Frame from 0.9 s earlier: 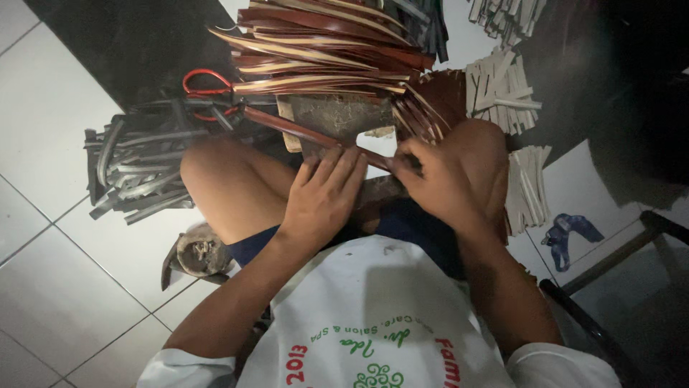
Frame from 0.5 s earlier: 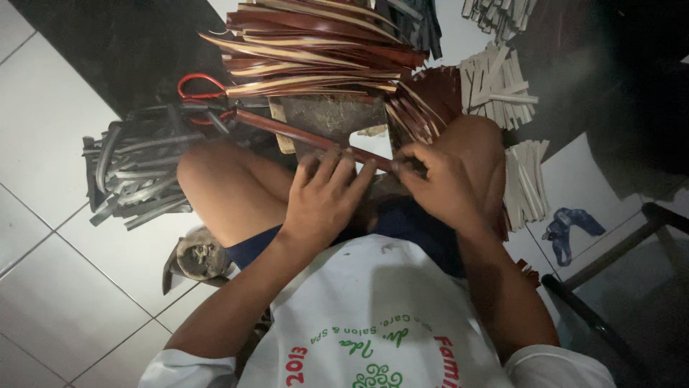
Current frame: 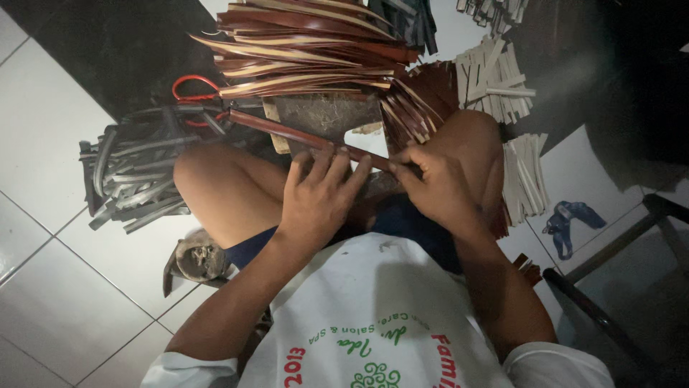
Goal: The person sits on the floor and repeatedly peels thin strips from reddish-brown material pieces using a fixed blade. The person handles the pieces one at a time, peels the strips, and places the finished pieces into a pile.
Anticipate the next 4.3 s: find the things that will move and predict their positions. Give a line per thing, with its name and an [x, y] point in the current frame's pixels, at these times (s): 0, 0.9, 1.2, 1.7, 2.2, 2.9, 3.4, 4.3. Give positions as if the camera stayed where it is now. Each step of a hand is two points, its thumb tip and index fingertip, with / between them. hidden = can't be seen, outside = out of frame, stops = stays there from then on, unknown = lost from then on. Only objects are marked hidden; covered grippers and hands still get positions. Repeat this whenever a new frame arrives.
reddish-brown strip: [314, 141] [314, 141] [323, 150] [329, 170] [372, 201] outside hidden hidden
left hand: [351, 184]/[364, 157] [362, 187]/[376, 159] [370, 204]/[376, 178] [359, 196]/[360, 201] [299, 137]/[309, 145] [303, 154]/[312, 150] [278, 151]/[288, 143] [280, 138]/[286, 123]
right hand: [393, 166]/[393, 163] [391, 165]/[397, 158] [391, 174]/[397, 166] [403, 217]/[399, 215] [436, 252]/[428, 257] [585, 49]/[585, 45] [405, 2]/outside [356, 31]/outside

